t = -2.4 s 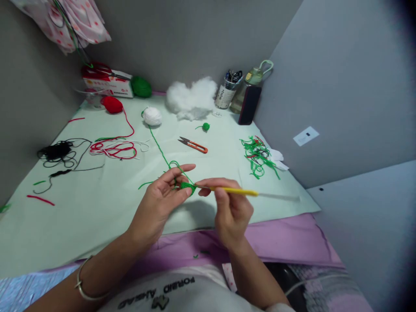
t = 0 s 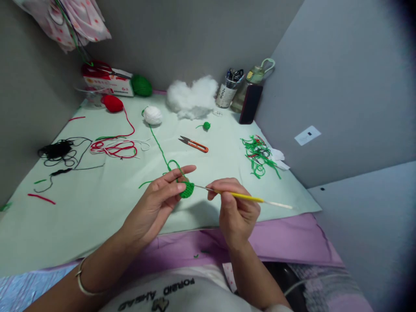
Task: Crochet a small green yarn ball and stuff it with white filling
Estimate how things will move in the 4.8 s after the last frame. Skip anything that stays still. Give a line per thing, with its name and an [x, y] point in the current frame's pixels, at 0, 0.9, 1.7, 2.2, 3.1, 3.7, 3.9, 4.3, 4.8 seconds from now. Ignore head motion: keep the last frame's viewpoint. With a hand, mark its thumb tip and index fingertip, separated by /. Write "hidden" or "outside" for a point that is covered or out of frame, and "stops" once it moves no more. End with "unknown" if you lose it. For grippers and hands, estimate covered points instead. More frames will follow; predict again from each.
yellow-handled crochet hook: [239, 196] [231, 185] [240, 188] [223, 203] [234, 191] [231, 191] [212, 213] [232, 183] [229, 203]
green crochet piece with trailing yarn: [187, 189] [194, 191] [190, 187] [194, 191] [189, 189] [194, 191] [191, 194] [195, 191] [189, 189]
left hand: [190, 183]/[194, 167] [198, 186]/[200, 171] [196, 183]/[199, 169] [198, 182]/[202, 171] [196, 187]/[195, 170] [202, 187]/[201, 168] [196, 183]/[200, 170] [200, 187]/[203, 173] [196, 188]/[195, 170]
right hand: [223, 190]/[212, 187] [213, 181]/[205, 180] [224, 185]/[214, 183] [207, 191]/[200, 184] [218, 188]/[206, 184] [212, 186]/[201, 183] [202, 193]/[194, 186] [215, 179]/[205, 180] [206, 196]/[195, 188]

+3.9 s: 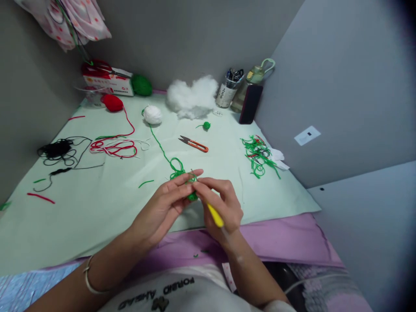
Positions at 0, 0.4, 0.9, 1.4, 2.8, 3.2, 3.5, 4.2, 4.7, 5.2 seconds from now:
yellow-handled crochet hook: [213, 212] [233, 182] [231, 203] [241, 183] [232, 187] [237, 183] [232, 178] [229, 214] [228, 188] [232, 184]
right hand: [203, 193]/[195, 186] [216, 179]/[206, 180] [207, 195]/[196, 188] [228, 179]/[218, 180] [208, 184]/[200, 182] [220, 179]/[211, 180] [218, 176]/[208, 179] [203, 201]/[193, 193] [212, 182]/[203, 182] [215, 180]/[207, 181]

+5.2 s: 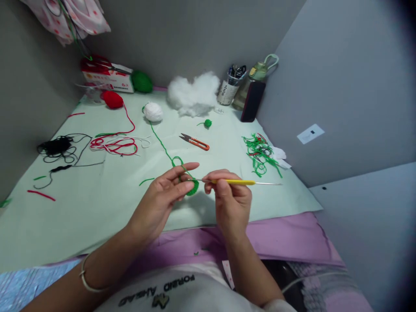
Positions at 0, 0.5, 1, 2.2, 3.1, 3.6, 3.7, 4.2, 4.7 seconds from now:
yellow-handled crochet hook: [234, 182] [235, 180] [225, 209] [239, 177] [238, 180] [236, 178] [234, 174] [233, 175] [239, 183]
left hand: [196, 180]/[196, 165] [194, 184]/[195, 169] [194, 180]/[189, 161] [196, 186]/[201, 169] [196, 181]/[198, 163] [195, 186]/[203, 170] [194, 186]/[203, 172] [200, 192]/[200, 170] [198, 192]/[199, 171]
right hand: [216, 178]/[208, 179] [220, 179]/[209, 180] [205, 196]/[195, 190] [226, 174]/[217, 178] [225, 177]/[214, 179] [223, 175]/[213, 178] [224, 173]/[213, 179] [224, 174]/[214, 179] [226, 183]/[215, 184]

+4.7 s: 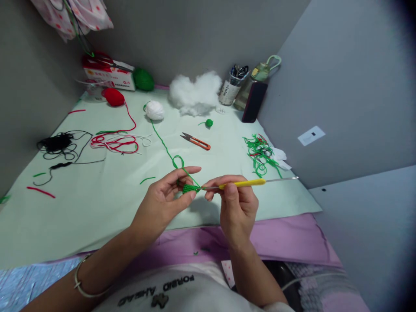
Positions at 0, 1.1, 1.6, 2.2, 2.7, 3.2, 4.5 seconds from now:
yellow-handled crochet hook: [241, 184] [210, 222] [233, 191] [235, 182] [239, 184] [225, 217] [234, 184]
left hand: [200, 191]/[200, 171] [201, 186]/[195, 160] [202, 183]/[199, 161] [197, 182]/[200, 166] [196, 185]/[196, 168] [192, 184]/[194, 166] [203, 185]/[203, 165]
right hand: [228, 183]/[217, 183] [198, 197]/[189, 190] [210, 185]/[200, 179] [218, 177]/[207, 178] [224, 181]/[211, 182] [205, 200]/[194, 194] [214, 181]/[205, 182]

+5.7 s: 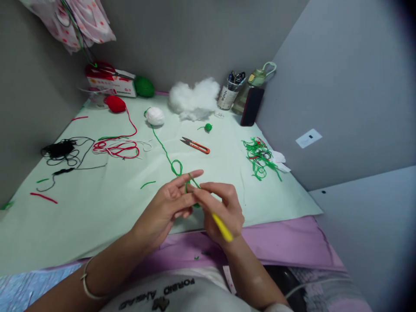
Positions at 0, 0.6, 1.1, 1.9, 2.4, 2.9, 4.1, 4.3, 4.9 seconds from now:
yellow-handled crochet hook: [219, 223] [218, 216] [234, 181] [227, 222] [233, 190] [234, 184] [234, 187] [225, 200] [232, 182]
green crochet piece with trailing yarn: [196, 198] [194, 199] [195, 196] [190, 191] [193, 192] [195, 194] stops
right hand: [200, 199]/[192, 192] [203, 196]/[194, 189] [219, 179]/[209, 183] [202, 201]/[191, 197] [214, 185]/[204, 184] [220, 181]/[210, 186] [218, 184]/[206, 188] [204, 193]/[194, 187] [218, 180]/[207, 182]

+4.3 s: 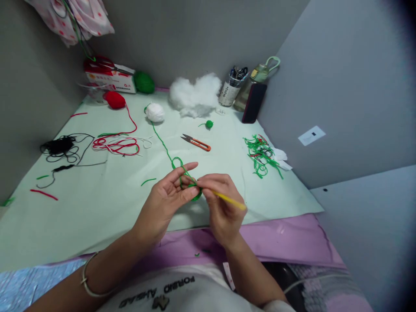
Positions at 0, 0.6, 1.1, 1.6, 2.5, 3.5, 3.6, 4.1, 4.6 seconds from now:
yellow-handled crochet hook: [226, 198] [233, 180] [231, 202] [235, 187] [235, 177] [240, 185] [235, 184] [234, 184] [236, 176]
left hand: [201, 186]/[198, 164] [199, 188]/[204, 174] [199, 188]/[197, 167] [202, 186]/[201, 166] [198, 190]/[200, 174] stops
right hand: [204, 190]/[194, 184] [218, 178]/[207, 179] [206, 194]/[196, 189] [214, 182]/[203, 182] [223, 174]/[213, 180] [225, 183]/[214, 188] [218, 183]/[209, 187] [217, 183]/[207, 187] [225, 174]/[213, 181]

